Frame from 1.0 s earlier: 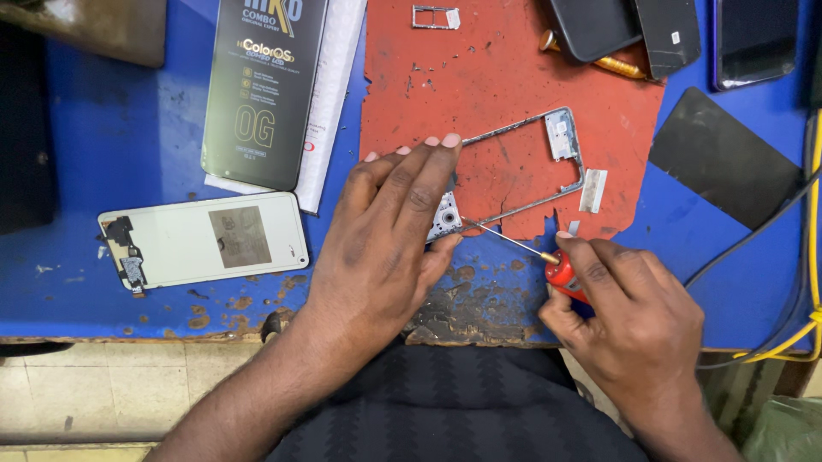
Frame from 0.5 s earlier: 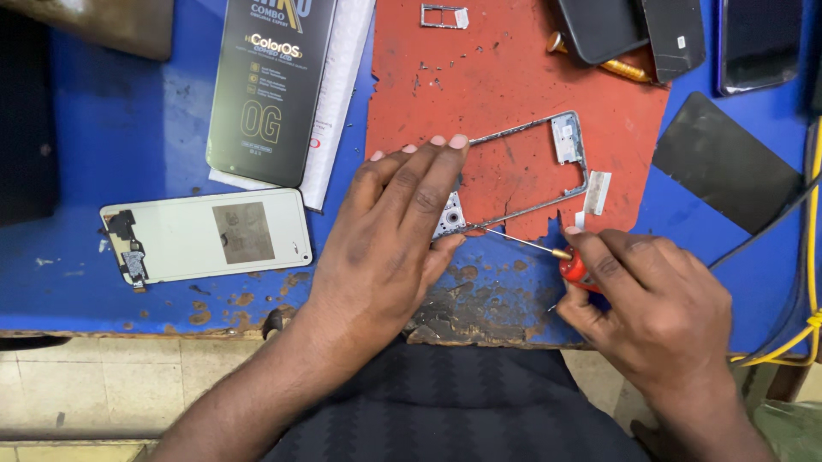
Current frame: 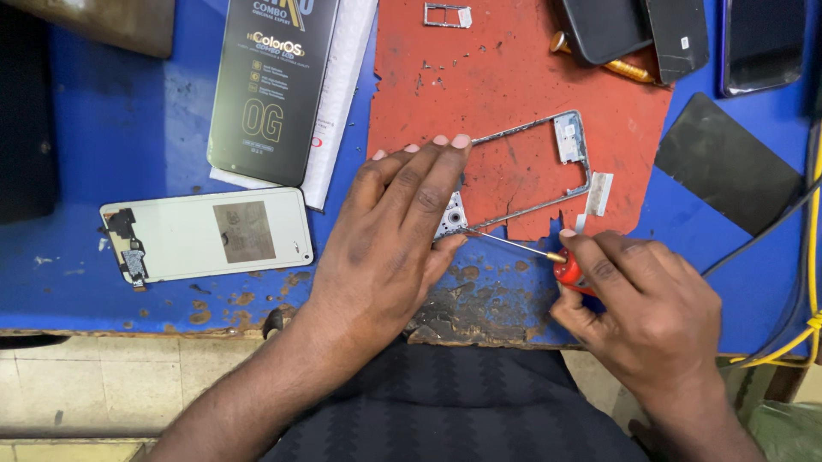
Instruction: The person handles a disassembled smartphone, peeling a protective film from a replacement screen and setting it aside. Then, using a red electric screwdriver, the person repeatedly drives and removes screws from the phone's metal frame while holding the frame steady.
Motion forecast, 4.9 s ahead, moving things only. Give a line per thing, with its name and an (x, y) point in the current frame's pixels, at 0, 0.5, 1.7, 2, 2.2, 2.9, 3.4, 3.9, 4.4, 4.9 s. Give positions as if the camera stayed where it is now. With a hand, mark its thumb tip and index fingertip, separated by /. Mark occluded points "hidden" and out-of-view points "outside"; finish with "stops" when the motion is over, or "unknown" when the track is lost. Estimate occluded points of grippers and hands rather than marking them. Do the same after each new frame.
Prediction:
left hand: (463, 245)/(458, 142) (461, 248)/(459, 143) (460, 249)/(458, 143) (460, 248)/(459, 142) (446, 248)/(458, 144) (450, 250)/(454, 149) (449, 253)/(453, 149) (449, 253)/(453, 153) (449, 254)/(453, 154) (442, 254)/(452, 154)

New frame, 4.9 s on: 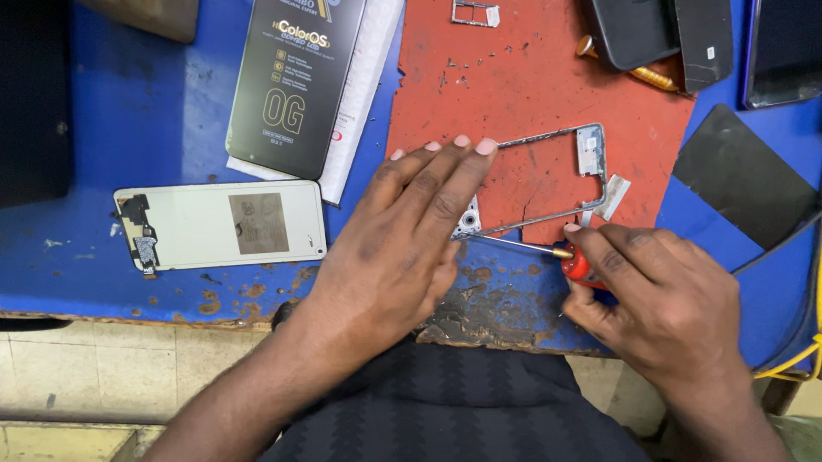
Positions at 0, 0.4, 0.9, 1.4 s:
right hand: (574, 278)/(576, 232) (568, 281)/(574, 234) (567, 284)/(570, 236) (558, 287)/(562, 234)

